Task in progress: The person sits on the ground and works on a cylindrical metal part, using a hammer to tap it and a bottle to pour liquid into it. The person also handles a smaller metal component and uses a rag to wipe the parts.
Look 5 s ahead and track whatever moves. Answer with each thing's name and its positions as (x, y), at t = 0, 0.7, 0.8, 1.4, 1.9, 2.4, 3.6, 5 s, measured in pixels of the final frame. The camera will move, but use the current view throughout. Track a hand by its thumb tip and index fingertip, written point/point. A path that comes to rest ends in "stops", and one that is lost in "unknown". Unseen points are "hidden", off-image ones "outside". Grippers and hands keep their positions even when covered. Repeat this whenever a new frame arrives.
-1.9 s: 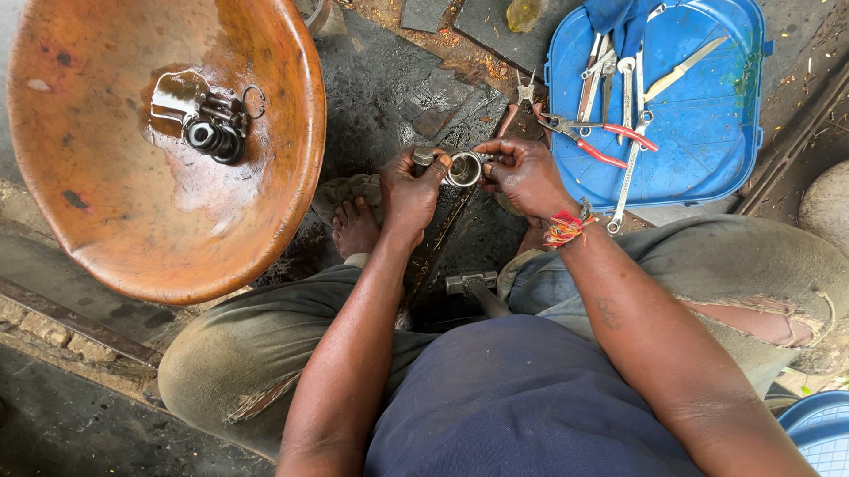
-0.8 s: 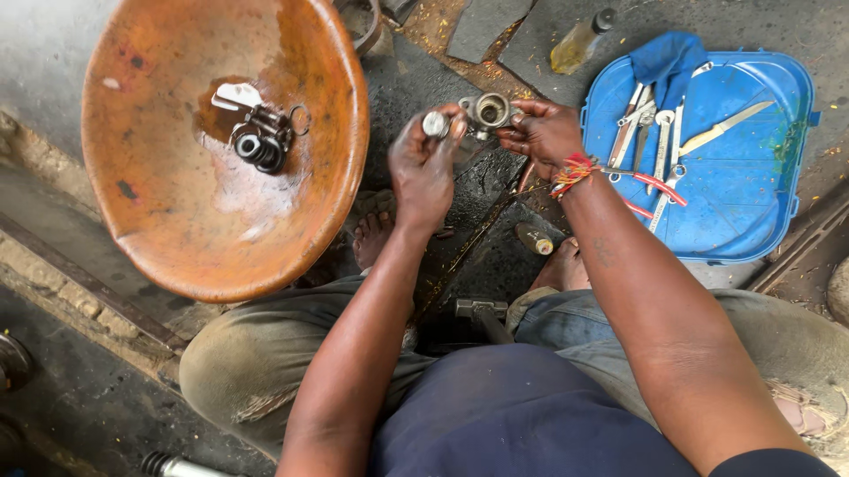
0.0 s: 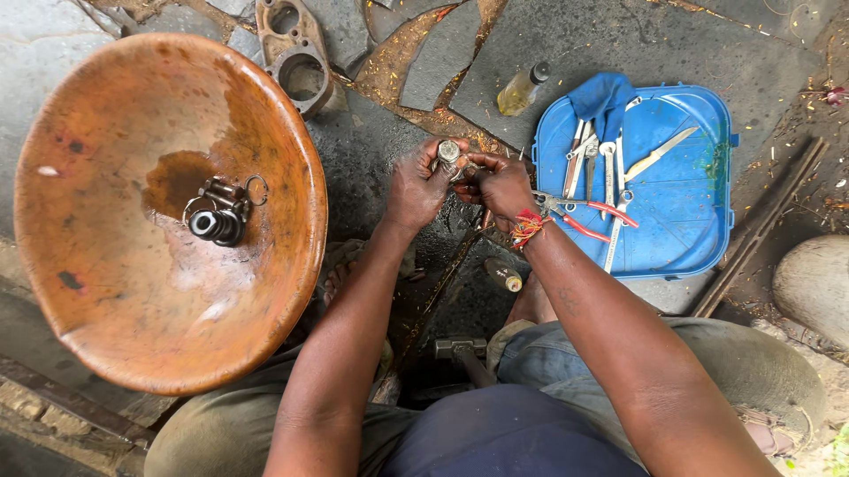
long steel hex bolt: (448, 154) (449, 156) (464, 168) (462, 161) (460, 170) hidden (459, 181) (464, 177)
steel hammer with metal handle: (471, 363) (476, 373) (480, 376) (467, 333) (564, 298) (487, 226) (534, 213) (654, 260)
left hand: (463, 160)/(463, 146) (457, 151)/(453, 142) (473, 159)/(464, 159) (465, 160)/(458, 154) (460, 156)/(454, 162) (463, 162)/(458, 167) (462, 182)/(455, 171) (457, 170)/(452, 170)
right hand: (472, 177)/(462, 160) (460, 384)/(483, 367) (467, 391)/(485, 375) (445, 341)/(442, 315) (546, 376)/(532, 332) (459, 217)/(464, 215) (516, 204)/(524, 206) (567, 221)/(568, 218)

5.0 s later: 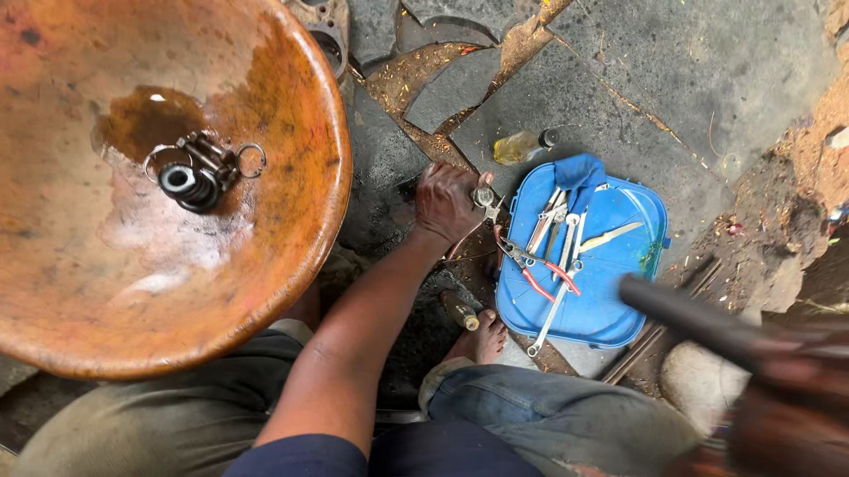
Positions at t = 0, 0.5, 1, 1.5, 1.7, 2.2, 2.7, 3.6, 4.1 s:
cylindrical metal housing with flange: hidden hidden hidden hidden hidden hidden hidden (569, 358) (549, 367)
long steel hex bolt: (484, 197) (481, 196) (458, 181) (471, 190) (476, 194) (441, 169) (425, 206) outside (452, 390)
steel hammer with metal handle: (730, 338) (730, 331) (699, 306) (634, 257) (750, 340) (601, 242) (560, 278) (670, 425) (670, 425)
left hand: (480, 188)/(473, 187) (483, 201)/(475, 178) (465, 195)/(458, 166) (463, 199)/(432, 162) (465, 190)/(463, 180) (448, 169)/(440, 161) (443, 202)/(430, 217) outside (511, 387)/(527, 327)
right hand: (634, 277)/(625, 273) (723, 299)/(707, 279) (676, 270)/(662, 275) (605, 273)/(597, 270) (680, 290)/(672, 278) (580, 233)/(588, 231) (551, 286)/(569, 269) (505, 362)/(558, 308) (490, 371)/(520, 313)

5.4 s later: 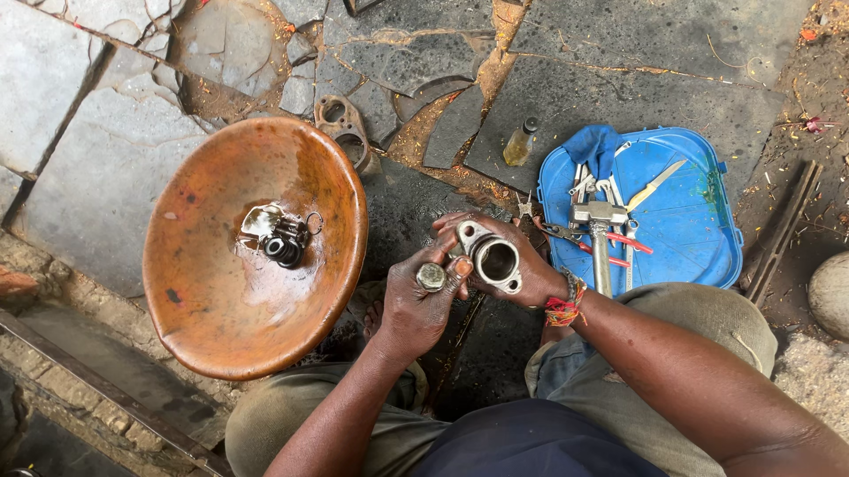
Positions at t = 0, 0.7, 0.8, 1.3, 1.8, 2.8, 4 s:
cylindrical metal housing with flange: (495, 260) (494, 257) (493, 254) (484, 236) (483, 238) (479, 225) (488, 261)
long steel hex bolt: (430, 277) (433, 277) (430, 276) (400, 301) (467, 329) (436, 247) (445, 280)
left hand: (468, 267)/(465, 225) (469, 269)/(467, 231) (464, 265)/(462, 233) (456, 281)/(461, 259) (486, 277)/(481, 276) (476, 248)/(473, 253) (494, 288)/(470, 240)
right hand: (459, 289)/(445, 237) (464, 277)/(456, 222) (468, 272)/(462, 214) (485, 240)/(482, 200) (489, 229)/(480, 200) (486, 251)/(487, 210) (474, 301)/(445, 244)

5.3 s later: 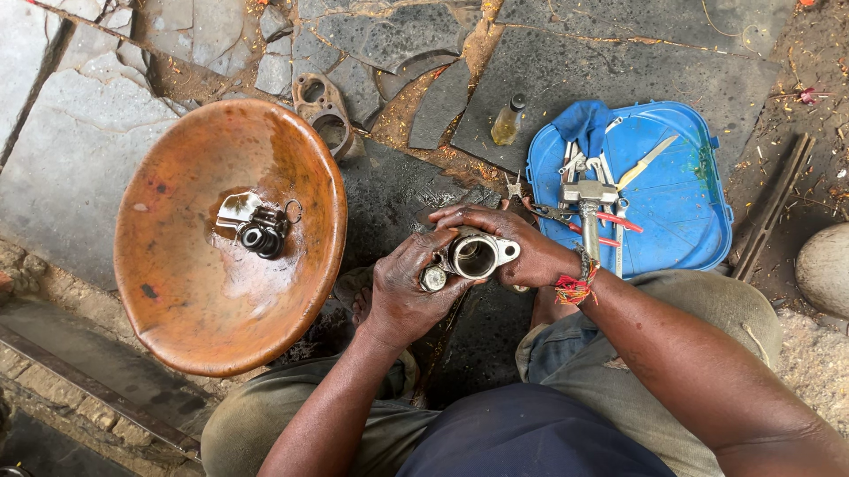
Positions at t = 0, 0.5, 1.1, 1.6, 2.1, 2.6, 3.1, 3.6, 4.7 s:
cylindrical metal housing with flange: (476, 256) (478, 258) (475, 257) (474, 256) (450, 225) (456, 220) (457, 236) (449, 232) (450, 227)
long steel hex bolt: (434, 278) (438, 280) (437, 279) (437, 277) (391, 233) (431, 282) (438, 289) (429, 275) (385, 243)
left hand: (478, 278)/(455, 233) (481, 281)/(457, 236) (479, 280)/(456, 231) (479, 279)/(456, 232) (431, 222)/(423, 219) (417, 215)/(430, 222) (421, 220)/(441, 238) (421, 218)/(424, 210) (441, 240)/(408, 192)
right hand: (487, 281)/(438, 228) (480, 288)/(433, 232) (480, 285)/(435, 234) (484, 283)/(438, 234) (451, 274)/(451, 230) (454, 250)/(459, 200) (449, 266)/(449, 213) (460, 262)/(445, 209) (475, 258)/(464, 205)

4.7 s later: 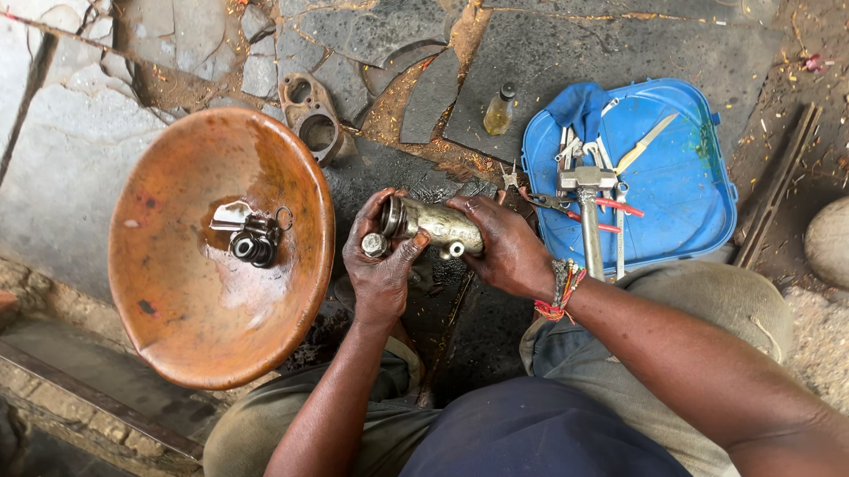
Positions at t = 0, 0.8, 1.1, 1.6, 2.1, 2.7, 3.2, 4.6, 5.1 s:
cylindrical metal housing with flange: (435, 225) (465, 194) (476, 192) (476, 246) (442, 235) (427, 244) (421, 247) (422, 235) (425, 233)
long steel hex bolt: (374, 245) (415, 259) (420, 276) (425, 271) stops
oil bottle with white cap: hidden (516, 261) (516, 261) (516, 261) (509, 243) (490, 190) (463, 170) (401, 205) (400, 203)
left hand: (426, 239)/(391, 193) (420, 216)/(398, 204) (408, 256)/(392, 246) (448, 219)/(452, 205) (445, 226)/(442, 212) (413, 217)/(419, 214) (395, 225)/(400, 223) (397, 216)/(405, 216) (399, 214)/(408, 213)
right hand: (462, 255)/(448, 202) (483, 229)/(484, 190) (497, 223)/(496, 189) (510, 239)/(476, 224) (527, 246)/(525, 238) (486, 189)/(489, 202) (447, 199)/(442, 181) (380, 240)/(386, 205) (379, 239)/(388, 201)

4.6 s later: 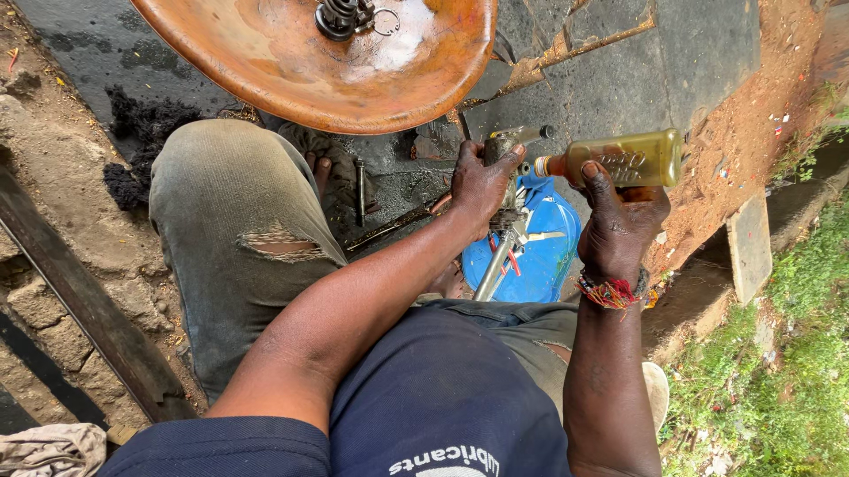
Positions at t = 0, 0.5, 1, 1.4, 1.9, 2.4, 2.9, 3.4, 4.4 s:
oil bottle with white cap: (616, 160) (614, 158) (614, 157) (613, 155) (610, 157) (612, 158) (613, 157) (612, 157) (586, 177)
right hand: (591, 166)/(610, 149) (590, 164)/(612, 148) (589, 164)/(610, 148) (588, 163)/(604, 149) (584, 163)/(602, 149) (585, 161)/(602, 148) (588, 162)/(605, 147) (585, 162)/(609, 144) (612, 171)/(583, 164)

